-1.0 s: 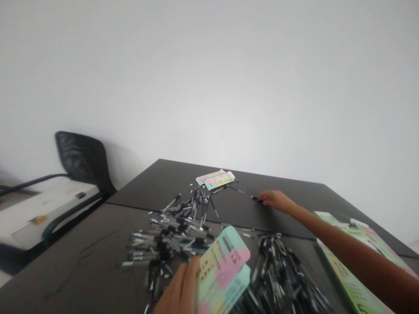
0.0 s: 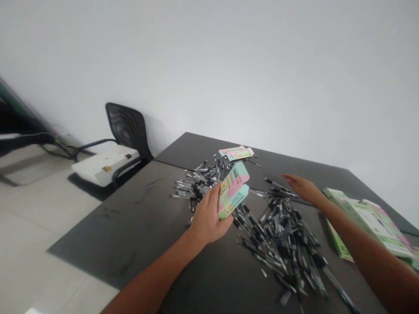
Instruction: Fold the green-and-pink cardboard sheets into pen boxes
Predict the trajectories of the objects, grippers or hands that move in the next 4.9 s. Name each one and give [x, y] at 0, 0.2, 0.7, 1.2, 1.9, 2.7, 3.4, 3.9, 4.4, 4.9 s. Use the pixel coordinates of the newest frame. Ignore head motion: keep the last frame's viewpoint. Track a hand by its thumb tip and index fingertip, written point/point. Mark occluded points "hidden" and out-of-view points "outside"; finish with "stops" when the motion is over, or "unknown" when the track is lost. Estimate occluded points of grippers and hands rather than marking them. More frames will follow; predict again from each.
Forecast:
green-and-pink cardboard pen box: [232, 189] [232, 188] [254, 177] [275, 222] [278, 226] [245, 191] [242, 187] [262, 217] [266, 243] [272, 245]
pair of black gel pens: [277, 186] [277, 186] [277, 186] [277, 186] [280, 166] [274, 193] [272, 192] hidden hidden hidden
left hand: [225, 211]/[222, 183] [225, 208]/[220, 182] [243, 201]/[238, 173] [259, 241]/[253, 207] [242, 235]/[250, 207] [232, 210]/[229, 186] [232, 206]/[226, 182] [254, 235]/[242, 202] unknown
right hand: [284, 176]/[281, 176] [296, 178]/[300, 166] [298, 196]/[297, 186] [275, 262]/[264, 222] [277, 169]/[278, 164] [272, 194]/[270, 191] [269, 188]/[270, 187] [273, 244]/[277, 191] [254, 310]/[242, 220] [288, 296]/[277, 216]

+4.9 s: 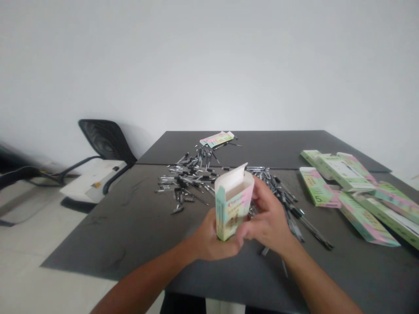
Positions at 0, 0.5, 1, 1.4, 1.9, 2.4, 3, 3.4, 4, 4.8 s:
green-and-pink cardboard pen box: [233, 203] [237, 218] [234, 235] [237, 244] [227, 238] [229, 229] [234, 226] [235, 226] [220, 186] [246, 198]
left hand: [249, 243]/[250, 231] [233, 251]/[263, 229] [217, 191]/[245, 201] [214, 196]/[257, 224] [209, 179]/[251, 213] [209, 193]/[261, 223] [210, 203]/[261, 226] [213, 204]/[257, 225] [195, 172]/[223, 177] [247, 221]/[238, 187]
right hand: [233, 234]/[234, 177] [263, 184]/[249, 174] [243, 184]/[238, 179] [240, 177]/[232, 179] [236, 179]/[228, 178] [252, 178]/[244, 168] [257, 182]/[244, 182] [258, 180]/[243, 186] [224, 211]/[220, 183] [245, 187]/[247, 178]

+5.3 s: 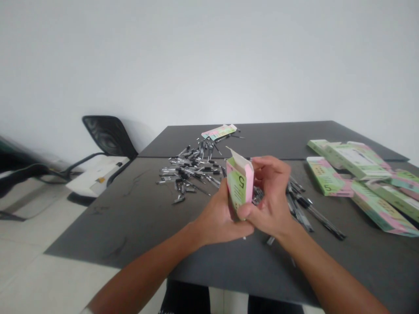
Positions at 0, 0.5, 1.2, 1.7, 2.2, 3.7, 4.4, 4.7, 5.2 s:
green-and-pink cardboard pen box: [240, 184] [238, 179] [225, 207] [220, 213] [224, 211] [229, 194] [238, 191] [236, 192] [233, 188]
left hand: [260, 219]/[247, 183] [249, 206]/[229, 168] [228, 201]/[224, 180] [228, 216]/[211, 199] [231, 215]/[209, 195] [230, 193]/[205, 177] [253, 238]/[223, 168] [241, 224]/[218, 170] [237, 220]/[214, 169]
right hand: [228, 210]/[252, 161] [239, 187]/[253, 166] [235, 195]/[237, 172] [226, 198]/[225, 178] [229, 195]/[230, 174] [239, 189]/[246, 174] [232, 210]/[242, 192] [244, 210]/[240, 195] [240, 198]/[237, 190]

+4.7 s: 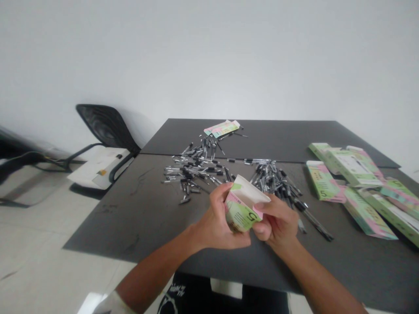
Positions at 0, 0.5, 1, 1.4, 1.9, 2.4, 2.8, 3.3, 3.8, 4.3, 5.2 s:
green-and-pink cardboard pen box: [244, 205] [241, 201] [236, 197] [234, 196] [236, 195] [237, 199] [241, 205] [241, 202] [240, 203] [238, 204] [237, 206]
left hand: [246, 229]/[229, 185] [242, 226]/[223, 182] [233, 214]/[223, 180] [230, 210]/[229, 179] [230, 211]/[229, 175] [231, 218]/[228, 177] [234, 226]/[234, 176] [237, 219]/[238, 176] [235, 223]/[231, 173] [240, 222]/[228, 177] [246, 221]/[223, 186]
right hand: [253, 227]/[248, 209] [250, 217]/[246, 205] [259, 198]/[260, 175] [249, 190]/[243, 181] [252, 188]/[242, 179] [253, 195]/[242, 184] [256, 199]/[245, 191] [236, 203]/[237, 181] [241, 201]/[235, 190] [241, 201]/[236, 192] [240, 209]/[233, 200]

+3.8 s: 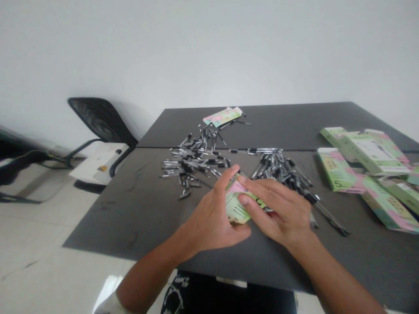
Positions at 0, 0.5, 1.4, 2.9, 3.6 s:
green-and-pink cardboard pen box: [244, 200] [242, 200] [240, 203] [207, 184] [236, 203]
left hand: [239, 220]/[233, 165] [245, 219]/[229, 170] [251, 218]/[223, 181] [210, 173]/[203, 162] [219, 168]/[238, 173]
right hand: [245, 197]/[238, 185] [245, 198]/[238, 187] [244, 207]/[236, 197] [263, 253]/[279, 172] [241, 207]/[227, 192]

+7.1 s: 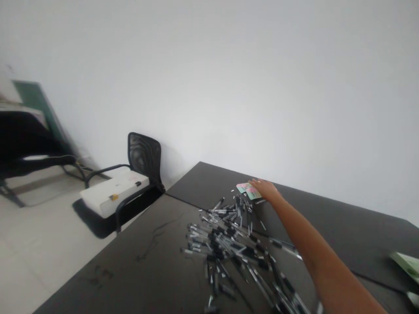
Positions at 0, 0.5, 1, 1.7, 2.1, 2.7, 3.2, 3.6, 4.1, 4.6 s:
green-and-pink cardboard pen box: [254, 191] [256, 189] [366, 210] [302, 294] outside outside outside outside outside outside
right hand: [252, 192]/[251, 185] [261, 187]/[260, 181] [356, 226]/[360, 213] outside outside outside outside outside unknown

